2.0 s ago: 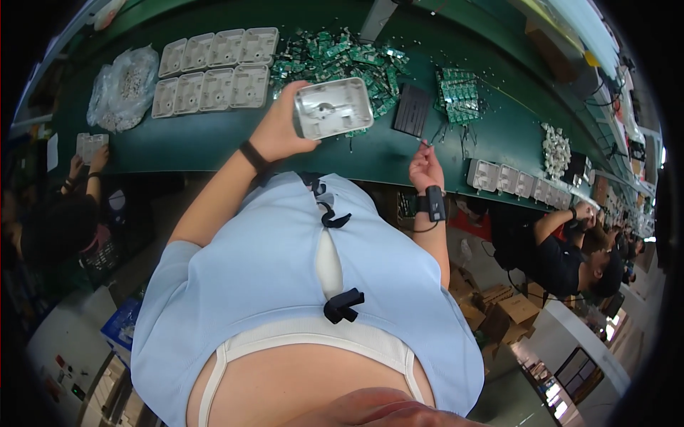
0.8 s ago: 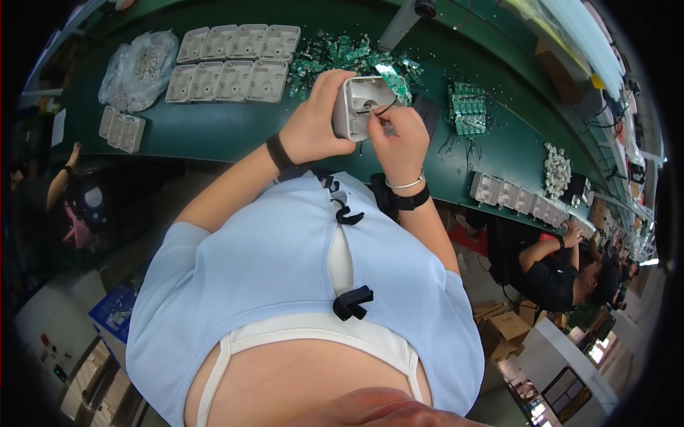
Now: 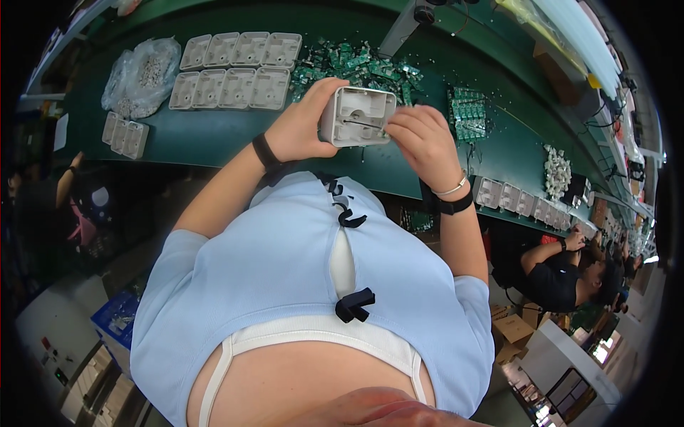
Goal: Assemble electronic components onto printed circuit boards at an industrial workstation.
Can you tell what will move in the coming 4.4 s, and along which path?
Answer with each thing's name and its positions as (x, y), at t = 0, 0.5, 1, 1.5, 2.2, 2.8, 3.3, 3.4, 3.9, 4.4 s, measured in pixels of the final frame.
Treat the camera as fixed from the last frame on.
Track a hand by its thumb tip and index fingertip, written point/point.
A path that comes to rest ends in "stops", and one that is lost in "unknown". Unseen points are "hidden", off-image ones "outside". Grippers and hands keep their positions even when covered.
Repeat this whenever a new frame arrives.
grey plastic housing: (359, 116) (356, 112) (347, 124) (450, 186) (463, 182) stops
grey plastic housing: (269, 88) (269, 88) (269, 88) (269, 88) (272, 86) (278, 123) (281, 139) (280, 141) (283, 134) (338, 107)
green circuit board with black wire: (389, 124) (354, 151) (347, 156) hidden hidden hidden hidden hidden hidden hidden
left hand: (336, 146)/(347, 83) (338, 149)/(336, 86) (333, 156)/(330, 109) (283, 117)/(262, 92) (276, 111)/(267, 102) (276, 153)/(273, 151) (280, 170)/(279, 159) (279, 170)/(274, 152) (281, 159)/(264, 120) (332, 140)/(318, 83)
right hand: (397, 137)/(390, 127) (356, 158)/(357, 143) (350, 154)/(350, 149) (438, 202)/(436, 199) (447, 195)/(447, 188) (387, 121)/(388, 118) (416, 124)/(410, 121) (413, 118)/(409, 115) (399, 111)/(397, 108) (359, 115)/(361, 109)

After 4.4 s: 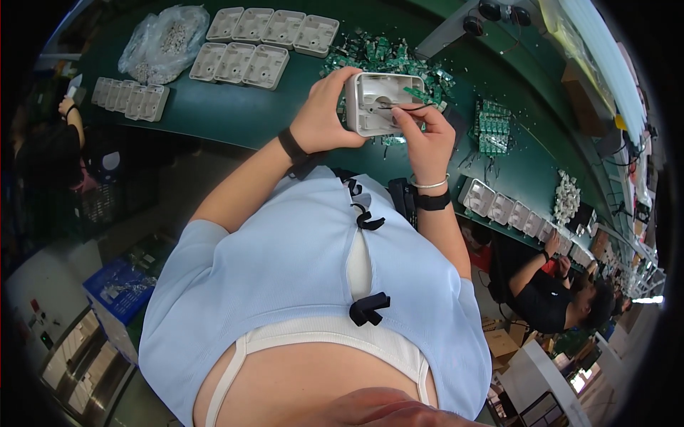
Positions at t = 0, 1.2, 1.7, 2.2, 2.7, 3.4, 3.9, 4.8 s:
grey plastic housing: (385, 104) (390, 103) (386, 102) (378, 97) (387, 98) (445, 141) (465, 180) (447, 175)
green circuit board with black wire: (420, 96) (411, 93) (410, 103) (412, 118) (382, 141) (396, 169) hidden hidden
left hand: (363, 133)/(358, 73) (364, 133)/(365, 70) (362, 136)/(361, 71) (358, 126)/(355, 67) (363, 134)/(363, 70) (389, 164)/(405, 118) (390, 166)/(406, 135) (279, 95)/(267, 84)
right hand: (396, 114)/(398, 108) (411, 119)/(418, 117) (419, 113)/(426, 105) (409, 125)/(409, 106) (389, 150)/(393, 140) (399, 170)/(404, 164) (429, 198)/(427, 195) (448, 157)/(448, 149)

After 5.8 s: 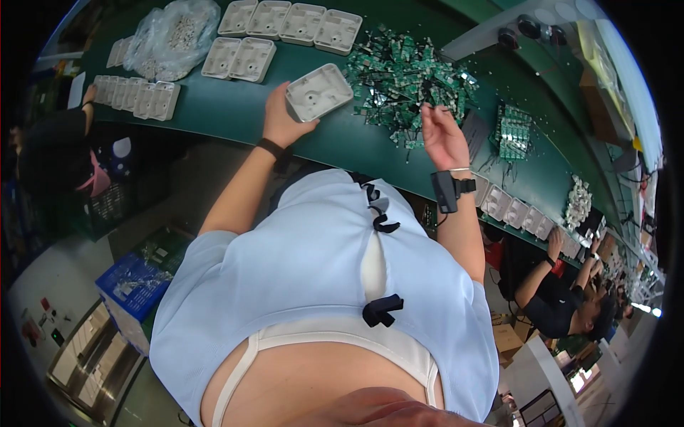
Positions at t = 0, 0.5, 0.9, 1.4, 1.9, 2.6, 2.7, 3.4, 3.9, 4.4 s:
grey plastic housing: (318, 93) (400, 100) (405, 105) (399, 110) (397, 110) (392, 105) (388, 104) (402, 144) (429, 178) (432, 172)
green circuit board with black wire: hidden (429, 84) (433, 88) (427, 91) (423, 95) (398, 144) (392, 143) (390, 170) (418, 198) hidden
left hand: (314, 120)/(289, 80) (377, 124)/(377, 66) (382, 131)/(383, 69) (378, 137)/(374, 76) (377, 137)/(374, 75) (373, 135)/(362, 73) (372, 134)/(359, 72) (381, 165)/(392, 121) (386, 159)/(399, 150) (397, 144)/(398, 132)
right hand: (437, 111)/(437, 105) (396, 112)/(398, 108) (400, 114)/(403, 108) (404, 119)/(408, 109) (421, 102)/(431, 93) (395, 148)/(396, 139) (394, 150)/(394, 143) (391, 169)/(395, 166) (419, 198)/(421, 196) (425, 191)/(426, 186)

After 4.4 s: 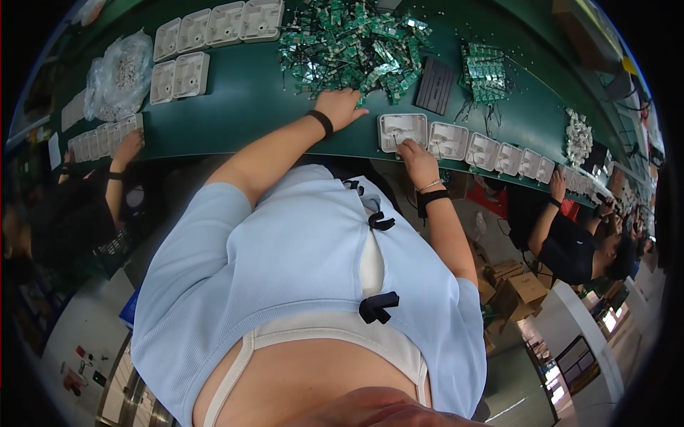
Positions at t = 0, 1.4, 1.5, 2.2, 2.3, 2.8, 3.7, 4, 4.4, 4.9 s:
grey plastic housing: (402, 132) (387, 136) stops
grey plastic housing: (190, 75) (188, 75) (189, 74) (232, 99) (234, 100) (252, 78) (295, 99) (285, 96) (280, 98) (275, 101)
green circuit board with black wire: hidden hidden hidden hidden hidden (382, 55) (348, 62) (335, 56) (334, 85) (314, 126)
left hand: (357, 113)/(356, 99) (219, 86)/(202, 79) (217, 88)/(201, 81) (245, 125)/(230, 106) (246, 122)/(219, 99) (272, 106)/(229, 54) (313, 119)/(282, 55) (306, 121)/(273, 54) unknown
right hand: (400, 154)/(400, 148) (369, 69)/(358, 62) (374, 70)/(364, 62) (391, 75)/(390, 68) (389, 75)/(387, 69) (340, 77)/(339, 68) (322, 97)/(321, 88) (337, 91)/(339, 84) (340, 85)/(338, 71) (323, 127)/(316, 115)

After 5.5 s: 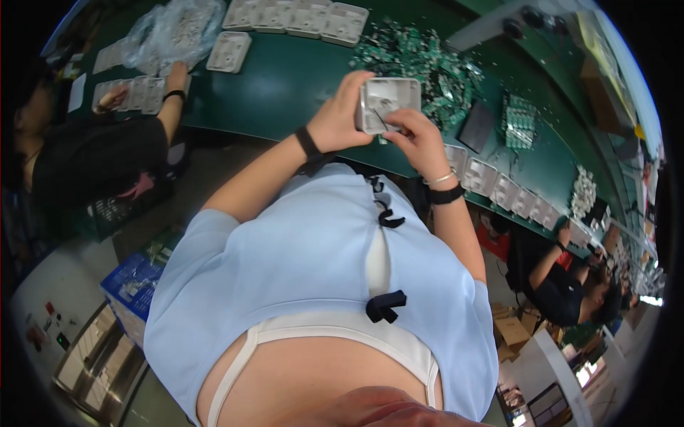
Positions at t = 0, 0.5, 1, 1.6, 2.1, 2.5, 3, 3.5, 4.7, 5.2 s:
grey plastic housing: (389, 105) (397, 146) (408, 154) stops
grey plastic housing: (229, 52) (229, 52) (232, 51) (304, 91) (325, 112) (325, 113) (325, 87) (375, 81) (384, 89) (378, 89)
green circuit board with black wire: (384, 139) (387, 172) hidden hidden (404, 174) stops
left hand: (370, 131)/(370, 75) (294, 88)/(277, 59) (242, 71)/(232, 63) (295, 121)/(295, 115) (315, 141)/(317, 130) (315, 137)/(299, 95) (315, 116)/(293, 69) (359, 112)/(346, 50) (372, 120)/(359, 56) (365, 119)/(352, 55)
right hand: (391, 134)/(390, 124) (390, 174)/(388, 170) (404, 181)/(400, 174) (402, 128)/(411, 128) (424, 96)/(418, 94) (434, 88)/(429, 85) (444, 70)/(439, 65) (388, 89)/(389, 86) (382, 93)/(385, 90) (413, 86)/(422, 75)

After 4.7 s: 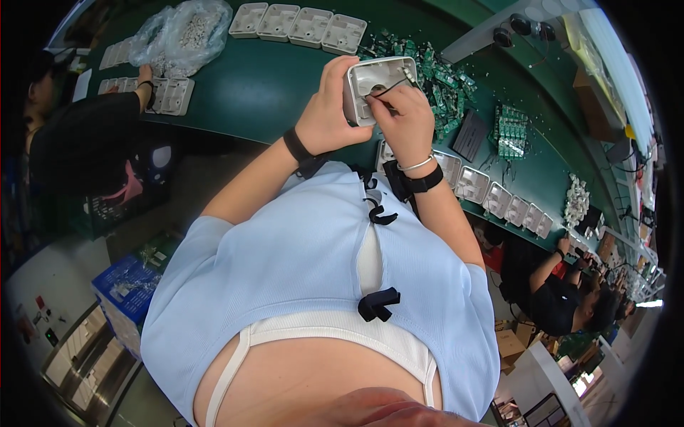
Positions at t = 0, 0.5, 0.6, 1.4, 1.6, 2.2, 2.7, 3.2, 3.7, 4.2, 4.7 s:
grey plastic housing: (379, 91) (374, 91) (371, 92) (366, 96) (364, 99) (347, 137) (360, 148) stops
grey plastic housing: (343, 34) (343, 34) (343, 34) (343, 34) (343, 34) (343, 34) (343, 34) (348, 34) (341, 45) (313, 80) (327, 76)
green circuit board with black wire: (410, 77) (415, 87) (412, 89) (366, 128) (358, 134) hidden hidden hidden hidden hidden hidden
left hand: (367, 123)/(356, 60) (360, 122)/(350, 60) (358, 123)/(347, 61) (352, 126)/(347, 66) (349, 130)/(345, 74) (326, 153)/(341, 115) (345, 63)/(338, 41) (354, 64)/(337, 44) (338, 78)/(327, 62) (308, 114)/(300, 94) (322, 110)/(309, 74)
right hand: (377, 97)/(380, 94) (406, 90)/(415, 80) (404, 93)/(413, 82) (372, 136)/(373, 127) (363, 133)/(365, 125) (339, 163)/(340, 161) (352, 171)/(353, 170) (364, 129)/(367, 139) (363, 119)/(361, 124) (401, 105)/(397, 102) (406, 98)/(406, 91)

